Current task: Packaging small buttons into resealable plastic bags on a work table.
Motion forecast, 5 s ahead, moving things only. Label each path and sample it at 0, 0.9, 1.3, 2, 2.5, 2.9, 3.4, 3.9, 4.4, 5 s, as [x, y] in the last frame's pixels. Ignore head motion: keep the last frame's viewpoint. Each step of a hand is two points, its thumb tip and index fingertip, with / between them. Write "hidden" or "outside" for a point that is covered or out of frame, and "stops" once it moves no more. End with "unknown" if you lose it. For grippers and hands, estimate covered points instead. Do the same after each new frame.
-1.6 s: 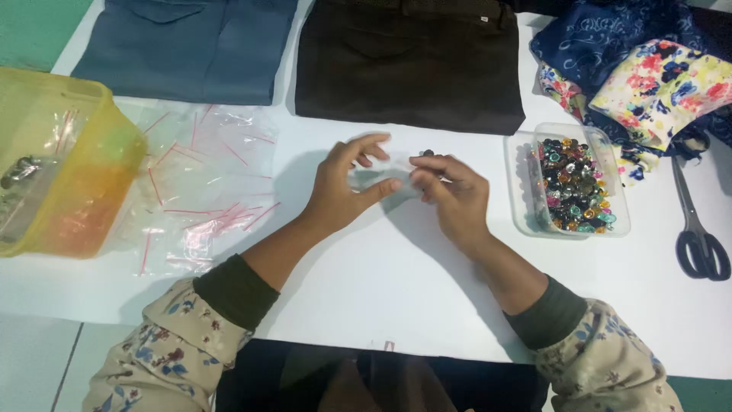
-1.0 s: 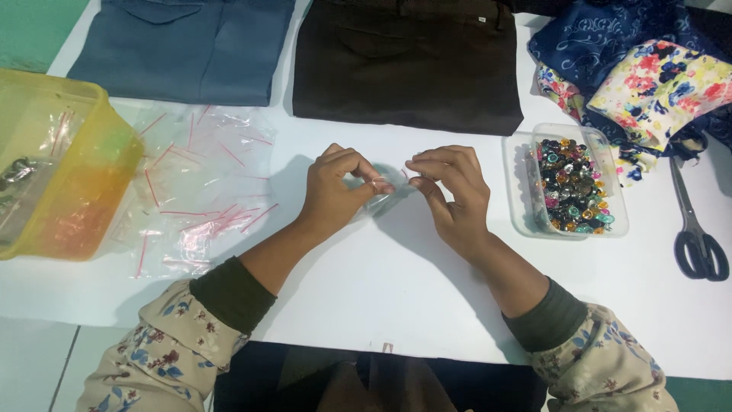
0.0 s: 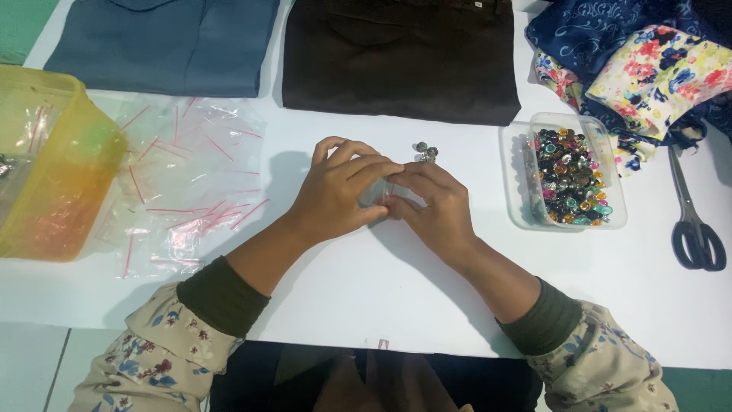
small clear zip bag: [376, 192] [376, 180] stops
small dark button: hidden hidden hidden [432, 179] [430, 180] [405, 170] hidden hidden hidden hidden
small dark button: hidden hidden hidden [430, 169] [430, 169] [430, 169] [430, 169] [429, 171] [398, 178] hidden
left hand: [386, 205]/[399, 169] [393, 193]/[389, 162] [396, 192]/[388, 160] [398, 191]/[388, 160] [399, 191]/[389, 159] [400, 193]/[390, 155] stops
right hand: [386, 193]/[390, 178] [427, 179]/[424, 169] [419, 171]/[420, 167] [434, 159]/[434, 154] [434, 180]/[433, 174] [409, 169]/[410, 164] [436, 160]/[433, 154] [435, 174]/[432, 168] [402, 175]/[400, 172] [429, 164]/[424, 154]

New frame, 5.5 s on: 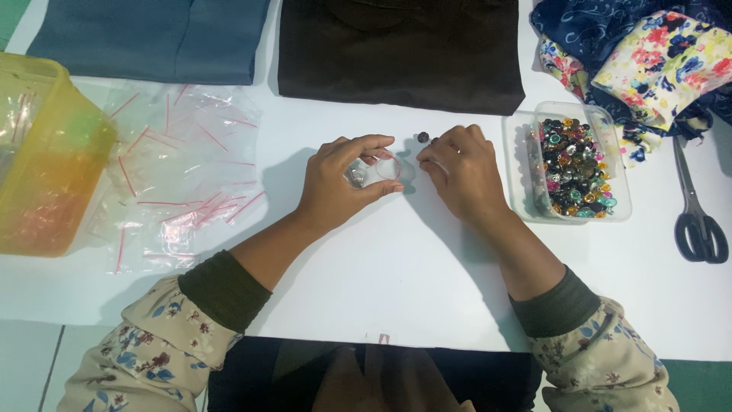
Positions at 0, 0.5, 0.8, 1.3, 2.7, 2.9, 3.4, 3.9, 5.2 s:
small dark button: [421, 160] [405, 160] hidden hidden hidden hidden hidden hidden hidden
right hand: [427, 160]/[424, 158] [412, 160]/[406, 157] [414, 156]/[408, 152] [445, 150]/[440, 140] [425, 146]/[422, 144] [444, 141]/[440, 133] [447, 145]/[443, 139] [438, 137]/[442, 135] [434, 158]/[428, 151]

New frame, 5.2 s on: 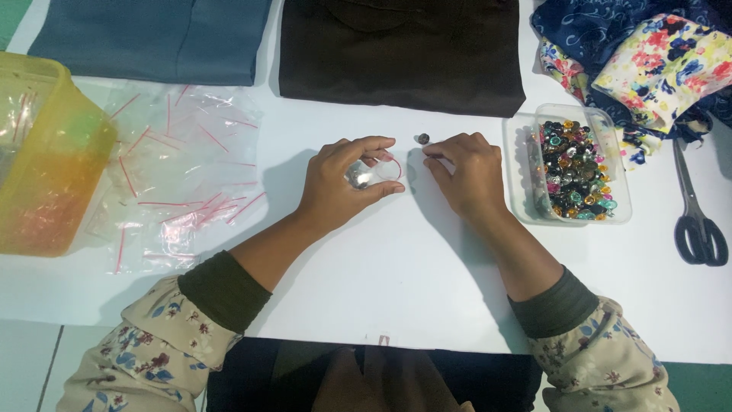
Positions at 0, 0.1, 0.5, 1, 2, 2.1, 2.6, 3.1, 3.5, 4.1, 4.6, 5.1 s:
small clear zip bag: [373, 172] [373, 171] [373, 171] [375, 173] [374, 173] [374, 172] [375, 174] [373, 172] [375, 171] [383, 182] [333, 181] [57, 231]
small dark button: [427, 154] [427, 154] [428, 156] [399, 169] hidden hidden hidden hidden hidden hidden hidden hidden
round dark button: [423, 138] [423, 138] [423, 138] [423, 138] [421, 145] [420, 147] [402, 159] hidden hidden hidden hidden hidden
left hand: [399, 187]/[391, 145] [399, 187]/[391, 144] [399, 186]/[392, 144] [401, 189]/[392, 146] [399, 187]/[392, 145] [399, 187]/[392, 145] [401, 187]/[393, 145] [395, 175]/[394, 141] [401, 178]/[392, 144] [389, 159]/[385, 159] [360, 172]/[357, 155] [95, 189]/[101, 179]
right hand: [434, 158]/[428, 152] [435, 159]/[429, 153] [437, 158]/[430, 154] [404, 169]/[400, 162] [432, 150]/[424, 146] [432, 151]/[423, 147] [410, 166]/[400, 156] [408, 165]/[396, 165] [401, 173]/[396, 169] [403, 170]/[403, 161] [370, 165]/[373, 159] [163, 229]/[164, 212]

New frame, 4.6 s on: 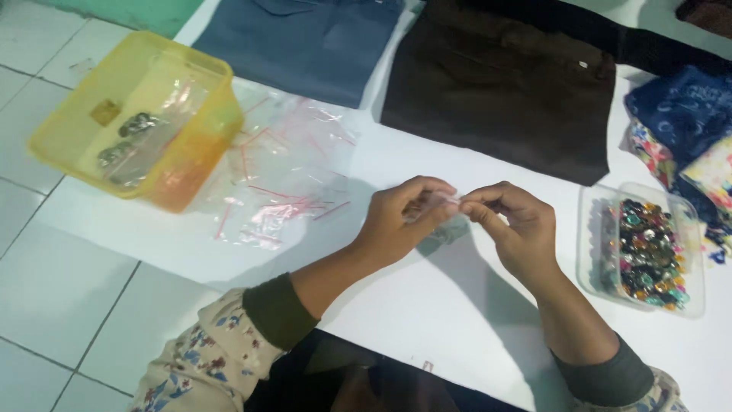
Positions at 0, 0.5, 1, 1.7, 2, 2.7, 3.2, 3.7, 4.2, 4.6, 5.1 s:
small clear zip bag: [438, 213] [245, 205] [77, 99] [108, 125] [129, 129] [160, 118] hidden hidden hidden hidden hidden
left hand: [452, 209]/[451, 192] [255, 176]/[260, 169] [98, 89]/[95, 79] [119, 144]/[126, 131] [140, 158]/[161, 163] [369, 166]/[373, 141] [603, 242]/[615, 235] [645, 242]/[662, 230] [640, 237]/[652, 229] [645, 232]/[656, 229] [649, 256]/[658, 243]
right hand: [460, 204]/[464, 199] [283, 217]/[285, 204] [150, 91]/[129, 86] [179, 100]/[161, 120] [194, 121]/[183, 135] [447, 181]/[433, 167] [701, 244]/[698, 224] [682, 252]/[676, 234] [676, 251]/[676, 236] [674, 259]/[676, 236] [684, 259]/[687, 243]

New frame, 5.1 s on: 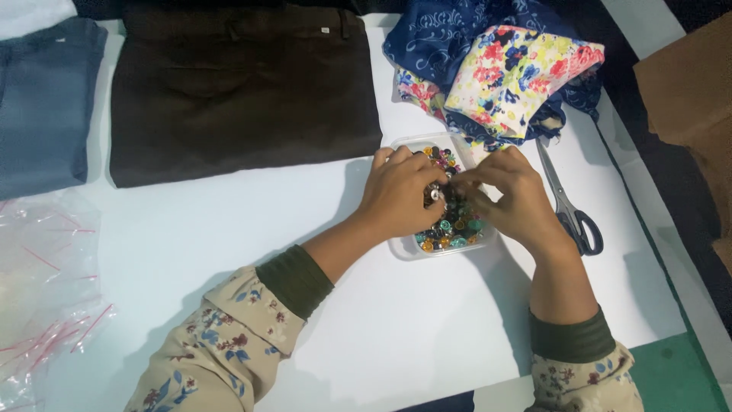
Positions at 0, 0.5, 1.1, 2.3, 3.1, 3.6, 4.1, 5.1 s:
round dark button: hidden hidden hidden hidden [438, 167] [368, 175] [295, 186] [292, 192]
round dark button: hidden hidden hidden hidden [435, 188] [375, 187] [315, 186] [309, 192]
left hand: [438, 201]/[442, 184] [436, 196]/[439, 190] [435, 176]/[436, 174] [431, 174]/[434, 174] [431, 167]/[435, 163] [361, 181]/[368, 173] [287, 189]/[294, 183] [273, 191]/[287, 180]
right hand: [461, 193]/[456, 178] [453, 203]/[454, 185] [458, 184]/[454, 171] [450, 186]/[444, 176] [437, 189]/[436, 181] [401, 187]/[405, 202] [310, 193]/[307, 191] [309, 211]/[298, 200]

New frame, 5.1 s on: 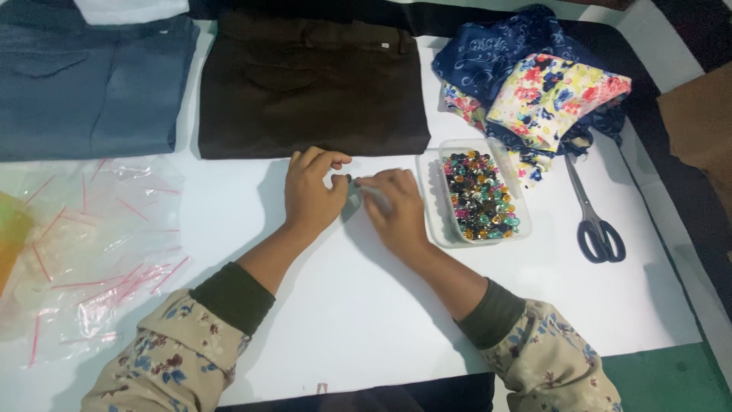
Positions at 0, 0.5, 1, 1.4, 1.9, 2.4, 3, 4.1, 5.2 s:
round dark button: hidden hidden hidden hidden [462, 168] [387, 180] [345, 180] stops
round dark button: hidden hidden hidden hidden [477, 173] [413, 207] [356, 182] stops
left hand: [333, 175]/[347, 166] [414, 172]/[425, 164] [446, 186]/[443, 179] [450, 193]/[448, 184] [459, 171]/[463, 167] [384, 182]/[388, 177] [336, 189]/[341, 183] [477, 182]/[484, 181] [469, 188]/[468, 182]
right hand: [365, 193]/[359, 182] [504, 156]/[502, 147] [469, 189]/[470, 180] [470, 193]/[471, 184] [477, 174]/[478, 171] [424, 203]/[423, 212] [365, 187]/[365, 186] [498, 179]/[497, 173] [492, 196]/[491, 184]

